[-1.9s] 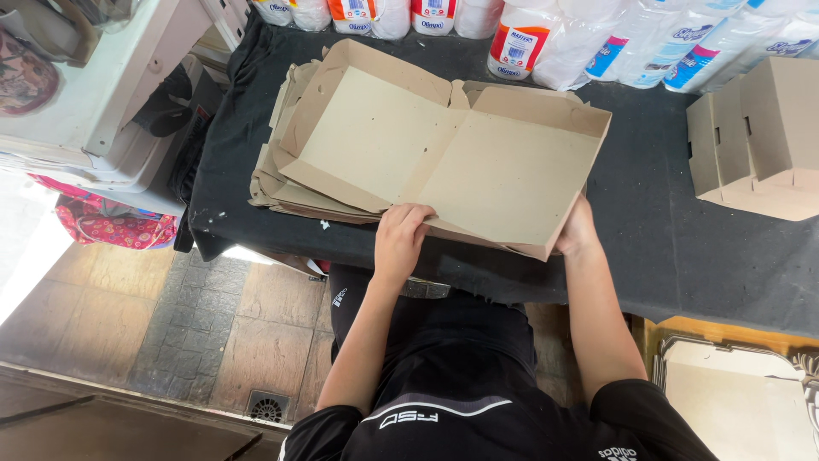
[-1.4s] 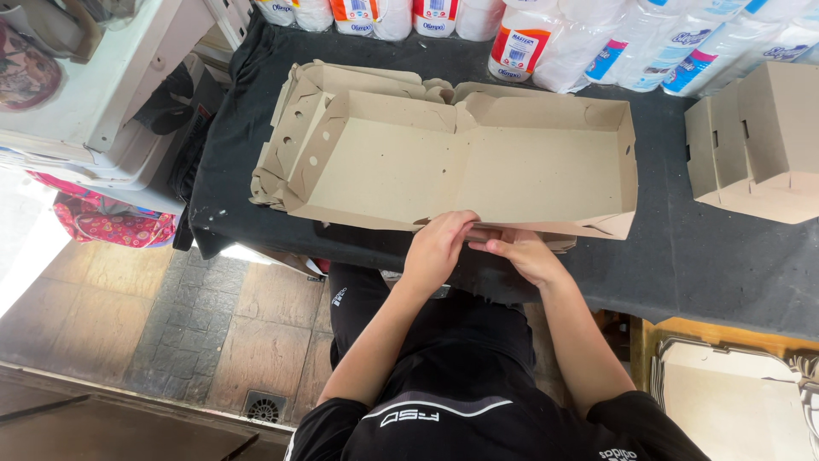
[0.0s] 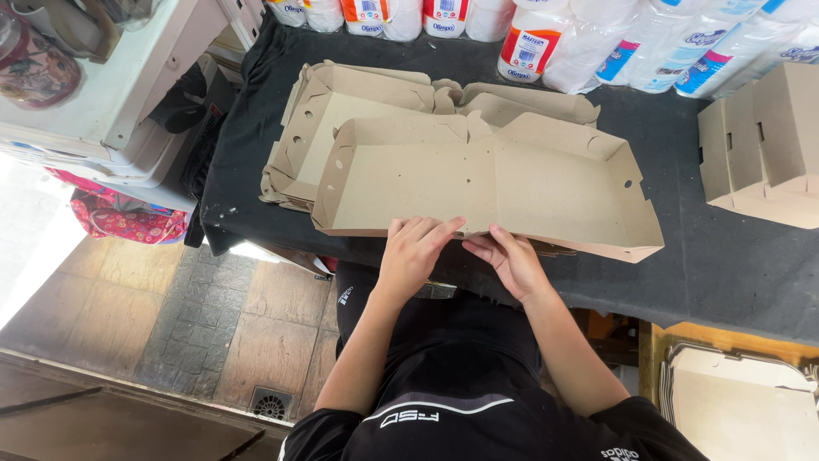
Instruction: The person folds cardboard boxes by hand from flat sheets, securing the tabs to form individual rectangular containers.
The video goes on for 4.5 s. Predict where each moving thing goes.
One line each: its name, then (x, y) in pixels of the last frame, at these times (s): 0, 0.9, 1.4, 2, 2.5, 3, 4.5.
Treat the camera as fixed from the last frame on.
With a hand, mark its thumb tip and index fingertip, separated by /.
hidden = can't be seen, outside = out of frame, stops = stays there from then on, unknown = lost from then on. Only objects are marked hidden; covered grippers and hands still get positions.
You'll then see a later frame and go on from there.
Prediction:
brown cardboard clamshell box: (493, 183) (495, 184) (495, 188) (496, 189) (494, 183) (471, 177) (478, 174)
left hand: (447, 233)/(464, 220) (456, 235)/(477, 219) (454, 242)/(481, 226) (457, 234)/(471, 221) (463, 237)/(474, 226) (383, 216)/(353, 201) (473, 257)/(464, 237)
right hand: (494, 231)/(481, 221) (485, 232)/(490, 216) (474, 234)/(484, 219) (476, 233)/(487, 215) (476, 230)/(492, 215) (480, 233)/(482, 217) (472, 232)/(465, 205)

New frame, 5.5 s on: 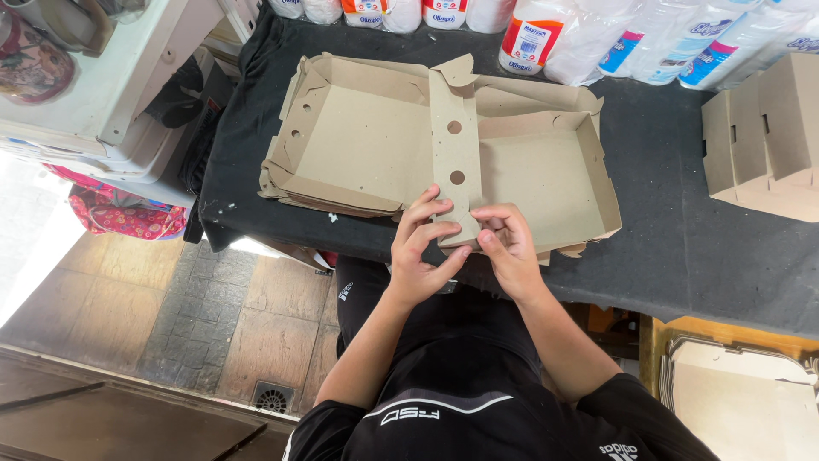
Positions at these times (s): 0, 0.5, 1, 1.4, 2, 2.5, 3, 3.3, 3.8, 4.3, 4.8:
brown cardboard clamshell box: (493, 166) (495, 163) (501, 178) (504, 182) (503, 176) (504, 177) (503, 176) (498, 180) (572, 132) (539, 138) (535, 154)
left hand: (471, 244)/(458, 226) (476, 249)/(457, 229) (493, 274)/(487, 259) (496, 283)/(492, 272) (488, 273)/(484, 261) (493, 272)/(487, 260) (487, 274)/(482, 263) (481, 288)/(471, 268) (463, 248)/(446, 240) (452, 222)/(407, 176) (443, 233)/(433, 201)
right hand: (490, 229)/(483, 212) (487, 234)/(486, 207) (528, 94)/(529, 60) (519, 88)/(515, 68) (518, 103)/(510, 87) (511, 115)/(510, 97) (516, 108)/(514, 93) (501, 117)/(501, 88) (481, 139)/(492, 108) (445, 209)/(434, 191) (537, 98)/(530, 94)

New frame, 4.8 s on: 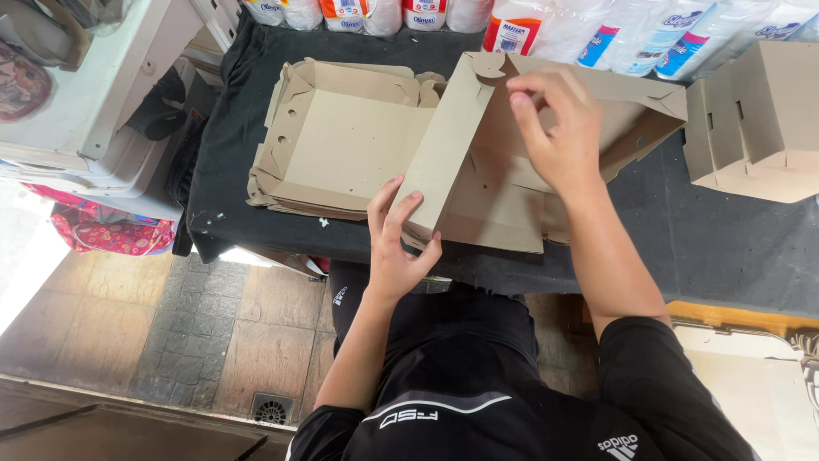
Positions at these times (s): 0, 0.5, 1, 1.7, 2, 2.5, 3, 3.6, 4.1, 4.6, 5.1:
brown cardboard clamshell box: (518, 147) (524, 159) (532, 159) (530, 153) (531, 145) (524, 150) (518, 137) (498, 134) (485, 128) (481, 127) (630, 153)
left hand: (432, 230)/(420, 198) (429, 239)/(416, 206) (447, 237)/(433, 206) (447, 234)/(399, 194) (444, 243)/(399, 197) (434, 254)/(402, 213) (458, 229)/(443, 197) (441, 200)/(432, 170) (487, 235)/(447, 186) (457, 212)/(429, 185) (549, 240)/(537, 205)
right hand: (517, 92)/(510, 89) (499, 104)/(498, 87) (501, 90)/(494, 82) (542, 85)/(540, 69) (695, 85)/(704, 68) (630, 163)/(622, 157) (533, 209)/(555, 167) (490, 215)/(515, 183) (480, 230)/(488, 195) (511, 240)/(520, 231) (611, 248)/(620, 243)

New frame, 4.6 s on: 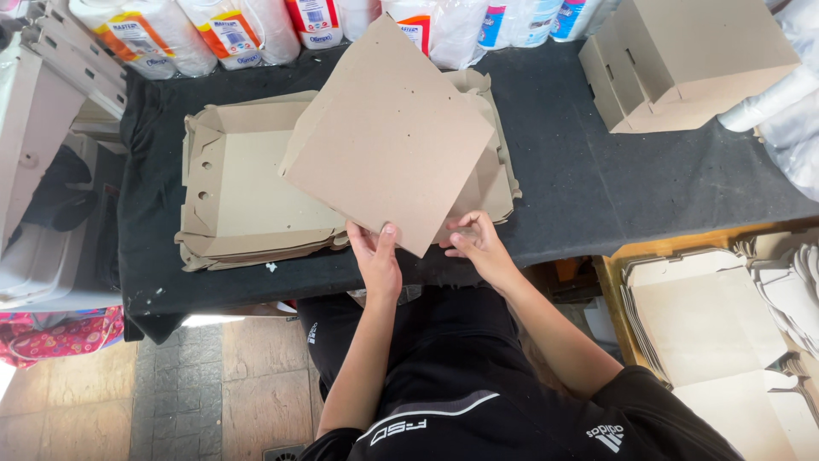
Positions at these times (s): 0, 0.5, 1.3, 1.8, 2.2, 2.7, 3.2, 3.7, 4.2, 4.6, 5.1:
brown cardboard clamshell box: (388, 138) (544, 123) (787, 48) (761, 38) (759, 30) (759, 26) (755, 18) (677, 5) stops
flat die-cut cardboard sheet: (320, 205) (320, 205) (320, 205) (320, 205) (320, 205) (320, 205) (320, 205) (320, 205) (382, 142) (360, 158) (297, 176)
left hand: (392, 224)/(359, 204) (486, 227)/(468, 195) (534, 231)/(533, 209) (530, 231)/(532, 213) (529, 228)/(533, 214) (525, 227)/(529, 213) (525, 225)/(529, 212) (477, 234)/(485, 219) (453, 215)/(453, 215) (451, 219)/(449, 220) (432, 210)/(441, 205)
right hand: (452, 236)/(460, 224) (543, 219)/(552, 211) (750, 87)/(745, 116) (727, 74)/(749, 70) (746, 50)/(758, 74) (742, 44)/(755, 69) (725, 38)/(738, 63) (658, 88)/(685, 84) (528, 179)/(521, 170) (512, 198)/(510, 184) (486, 205)/(506, 166)

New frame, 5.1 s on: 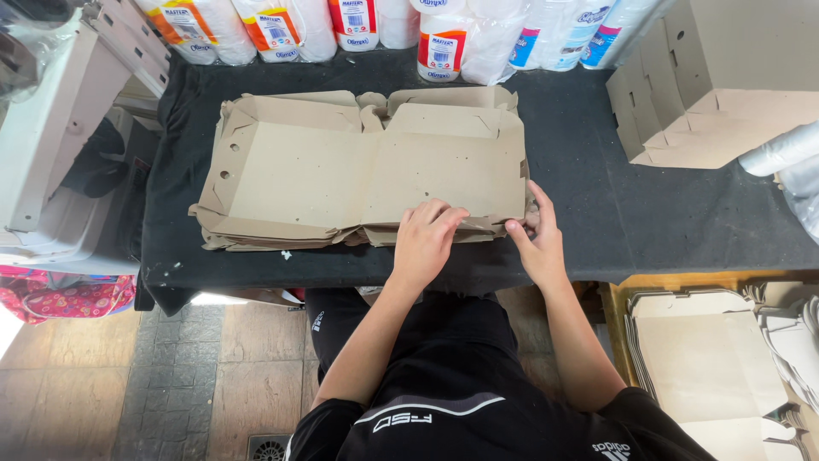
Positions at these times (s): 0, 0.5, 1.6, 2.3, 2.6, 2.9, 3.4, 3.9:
flat die-cut cardboard sheet: (367, 174) (363, 173) (350, 174) (357, 174) (357, 173) (362, 174) (372, 187) (375, 192)
left hand: (456, 219)/(465, 215) (451, 221)/(467, 212) (434, 230)/(467, 218) (456, 229)/(464, 219) (459, 230)/(463, 221) (459, 236)/(461, 228) (457, 263)/(456, 260) (459, 271)/(459, 268)
right hand: (508, 220)/(531, 184) (522, 213)/(513, 185) (511, 221)/(478, 200) (471, 224)/(495, 187) (471, 224)/(493, 185) (483, 216)/(498, 184) (534, 135)/(527, 119) (522, 130)/(508, 127)

